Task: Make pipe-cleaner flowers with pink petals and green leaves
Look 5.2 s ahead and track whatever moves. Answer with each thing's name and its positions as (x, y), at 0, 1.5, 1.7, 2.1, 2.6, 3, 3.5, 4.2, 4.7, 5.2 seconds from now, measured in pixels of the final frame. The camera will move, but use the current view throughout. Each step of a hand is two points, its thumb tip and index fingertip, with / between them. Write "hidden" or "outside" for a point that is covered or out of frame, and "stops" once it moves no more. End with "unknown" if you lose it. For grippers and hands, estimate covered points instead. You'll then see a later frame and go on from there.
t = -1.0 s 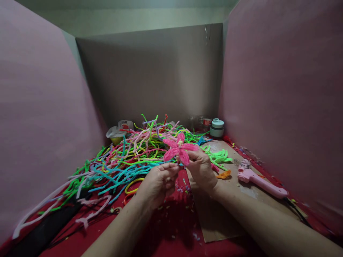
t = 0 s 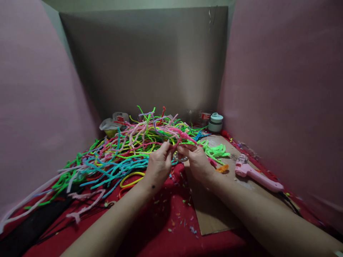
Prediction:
left hand: (174, 150)/(176, 154) (172, 156)/(175, 159) (172, 156)/(175, 159) (174, 156)/(175, 161) (174, 157)/(171, 164) (175, 158)/(175, 161) (173, 155)/(172, 163) (173, 155)/(176, 162) (172, 156)/(173, 163) (174, 155)/(174, 159)
right hand: (178, 148)/(177, 151) (175, 154)/(175, 154) (175, 155)/(172, 154) (174, 155)/(173, 154) (173, 156)/(171, 152) (173, 154)/(175, 153) (171, 156)/(169, 154) (174, 154)/(170, 153) (173, 154)/(175, 159) (174, 154)/(171, 153)

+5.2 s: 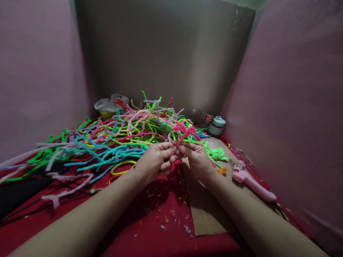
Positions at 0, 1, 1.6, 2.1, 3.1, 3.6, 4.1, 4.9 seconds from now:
left hand: (179, 148)/(178, 153) (181, 150)/(179, 153) (176, 151)/(179, 152) (178, 149)/(176, 155) (174, 153)/(177, 157) (179, 148)/(177, 156) (180, 148)/(176, 156) (175, 150)/(176, 155)
right hand: (180, 147)/(176, 146) (180, 146)/(176, 149) (179, 147)/(179, 156) (179, 148)/(177, 155) (178, 149)/(174, 147) (179, 147)/(176, 147) (179, 146)/(173, 144) (179, 146)/(175, 151)

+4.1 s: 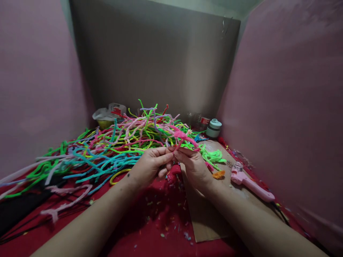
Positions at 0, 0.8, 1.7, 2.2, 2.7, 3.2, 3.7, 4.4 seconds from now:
right hand: (175, 153)/(169, 150) (175, 152)/(172, 157) (175, 155)/(170, 150) (174, 153)/(169, 154) (175, 155)/(172, 154) (175, 154)/(171, 151) (177, 153)/(176, 154) (177, 153)/(174, 159)

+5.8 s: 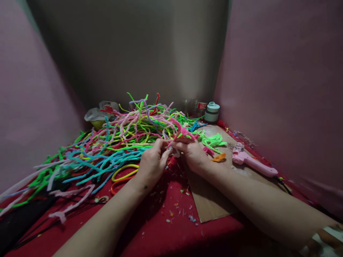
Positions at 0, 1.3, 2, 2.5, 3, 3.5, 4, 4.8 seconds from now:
left hand: (171, 150)/(169, 149) (174, 146)/(175, 150) (171, 145)/(169, 152) (172, 146)/(173, 155) (170, 147)/(170, 153) (171, 144)/(169, 149) (172, 146)/(171, 153) (174, 146)/(171, 152)
right hand: (172, 144)/(172, 145) (173, 143)/(168, 144) (170, 144)/(163, 143) (171, 142)/(168, 146) (170, 144)/(168, 148) (170, 146)/(165, 138) (171, 144)/(169, 143) (172, 144)/(166, 141)

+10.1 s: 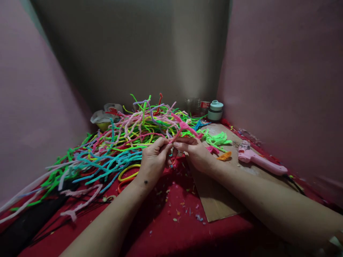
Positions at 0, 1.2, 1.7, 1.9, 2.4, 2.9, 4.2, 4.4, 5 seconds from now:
pink pipe-cleaner flower: (183, 128) (186, 129) (185, 124) (185, 124) (187, 127) (186, 124) (191, 125) (185, 121) (199, 134)
left hand: (174, 146)/(174, 149) (175, 149)/(173, 152) (176, 144)/(174, 153) (175, 145)/(174, 150) (174, 147)/(174, 149) (177, 148)/(177, 156) (180, 149)/(177, 153) (178, 147)/(175, 150) (193, 157)/(194, 163)
right hand: (174, 145)/(170, 147) (176, 143)/(173, 146) (175, 143)/(172, 148) (175, 145)/(171, 145) (174, 143)/(170, 145) (175, 143)/(169, 146) (175, 142)/(175, 149) (177, 140)/(171, 142) (194, 157)/(194, 159)

